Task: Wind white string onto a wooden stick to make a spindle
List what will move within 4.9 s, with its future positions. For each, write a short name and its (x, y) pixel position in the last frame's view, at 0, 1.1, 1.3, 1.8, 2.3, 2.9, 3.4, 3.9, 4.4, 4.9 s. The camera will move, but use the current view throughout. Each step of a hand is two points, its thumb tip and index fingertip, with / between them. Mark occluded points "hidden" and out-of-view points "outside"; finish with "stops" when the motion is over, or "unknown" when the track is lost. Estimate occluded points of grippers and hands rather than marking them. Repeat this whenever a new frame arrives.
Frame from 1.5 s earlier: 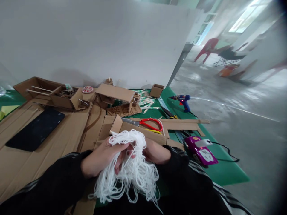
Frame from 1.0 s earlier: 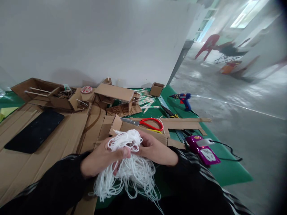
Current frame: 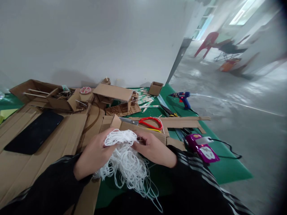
tangled bundle of white string: (125, 159) (137, 173) (138, 172) (138, 165) (135, 161) (133, 168) (127, 171) (118, 162) (119, 164) (121, 169)
wooden stick wound with white string: hidden (124, 154) (123, 153) (110, 151) (89, 146) (97, 149) (59, 125) (97, 181) (104, 167) (96, 162)
right hand: (132, 144)/(125, 140) (139, 161)/(128, 152) (138, 161)/(127, 150) (141, 133)/(138, 137) (140, 134)/(138, 137) (134, 150)/(126, 135) (128, 173)/(132, 160) (122, 171)/(123, 167) (126, 169)/(122, 161) (124, 164)/(122, 165)

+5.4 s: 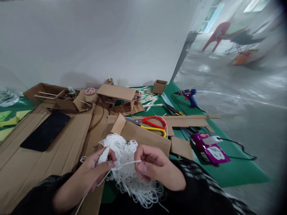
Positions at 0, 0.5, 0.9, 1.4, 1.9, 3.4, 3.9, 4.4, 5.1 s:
tangled bundle of white string: (128, 170) (126, 168) (127, 171) (129, 174) (132, 177) hidden (134, 174) (135, 173) (138, 179)
wooden stick wound with white string: (101, 161) (102, 166) (103, 167) (108, 174) (102, 178) (147, 144) (176, 153) (179, 158) (160, 148)
left hand: (117, 158)/(115, 162) (115, 156)/(120, 158) (108, 152)/(122, 147) (115, 156)/(120, 142) (112, 163)/(119, 144) unknown
right hand: (135, 166)/(139, 167) (119, 165)/(123, 174) (129, 160)/(125, 161) (127, 157)/(121, 162) (125, 169)/(136, 174) (161, 125)/(166, 139) (167, 125)/(165, 132) (168, 134)/(166, 145) (151, 128)/(147, 134)

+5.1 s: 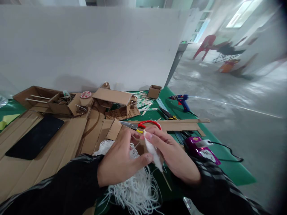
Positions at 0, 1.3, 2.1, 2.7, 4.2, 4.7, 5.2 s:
tangled bundle of white string: (132, 186) (129, 179) (128, 176) stops
wooden stick wound with white string: (154, 153) (135, 122) (145, 117) (129, 128) (124, 136) stops
left hand: (151, 155)/(144, 138) (137, 139)/(136, 155) (121, 143)/(114, 157) (123, 138)/(116, 150) (127, 140)/(124, 154) (129, 142)/(131, 145) (128, 141)/(130, 143)
right hand: (146, 133)/(142, 139) (151, 139)/(150, 152) (149, 135)/(150, 135) (150, 135)/(148, 137) (145, 139)/(144, 146) (146, 143)/(147, 147) (146, 142)/(145, 145)

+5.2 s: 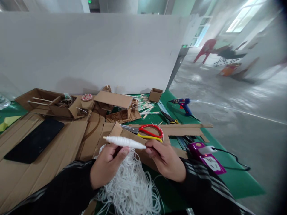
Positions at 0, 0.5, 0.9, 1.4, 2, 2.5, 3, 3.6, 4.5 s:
wooden stick wound with white string: (126, 143) (126, 142) (126, 141) (128, 143) (124, 144) (124, 143) (128, 136) (128, 138) (124, 141)
left hand: (129, 146)/(131, 148) (129, 145)/(130, 147) (127, 145)/(128, 148) (128, 146)/(127, 153) (130, 147)/(128, 141) (129, 145)/(128, 139) (120, 141)/(123, 132) (132, 153)/(132, 141) (126, 145)/(131, 142)
right hand: (147, 148)/(147, 152) (149, 148)/(148, 152) (148, 149)/(148, 151) (148, 154)/(150, 155) (147, 148)/(146, 147) (147, 148)/(146, 147) (151, 143)/(147, 143) (152, 142)/(152, 145) (148, 147)/(147, 144)

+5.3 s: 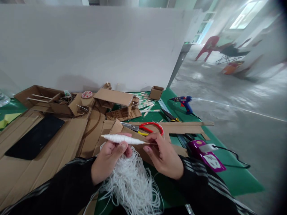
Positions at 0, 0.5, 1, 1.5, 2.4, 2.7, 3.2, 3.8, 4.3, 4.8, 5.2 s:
wooden stick wound with white string: (124, 140) (124, 140) (123, 141) (122, 141) (119, 142) (119, 142) (119, 142) (118, 144) stops
left hand: (128, 141)/(131, 135) (132, 143)/(131, 136) (132, 143)/(131, 137) (133, 144)/(131, 138) (133, 144)/(131, 139) (133, 145)/(131, 140) stops

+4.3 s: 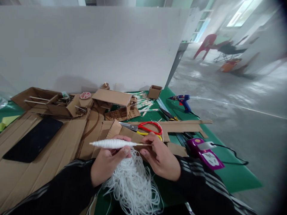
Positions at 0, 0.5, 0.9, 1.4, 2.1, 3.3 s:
tangled bundle of white string: (132, 182) (133, 183) (133, 183) (136, 182) (138, 180) (136, 179)
wooden stick wound with white string: (115, 144) (115, 144) (115, 144) (115, 143) (124, 133) (129, 134)
left hand: (130, 145)/(129, 141) (130, 146)/(130, 141) (131, 146)/(130, 142) (131, 147)/(129, 142) (133, 171)/(131, 145) (125, 156)/(131, 151)
right hand: (145, 147)/(143, 146) (145, 146)/(143, 147) (145, 146)/(143, 147) (146, 145)/(143, 149) (134, 144)/(132, 146) (135, 159)/(132, 149)

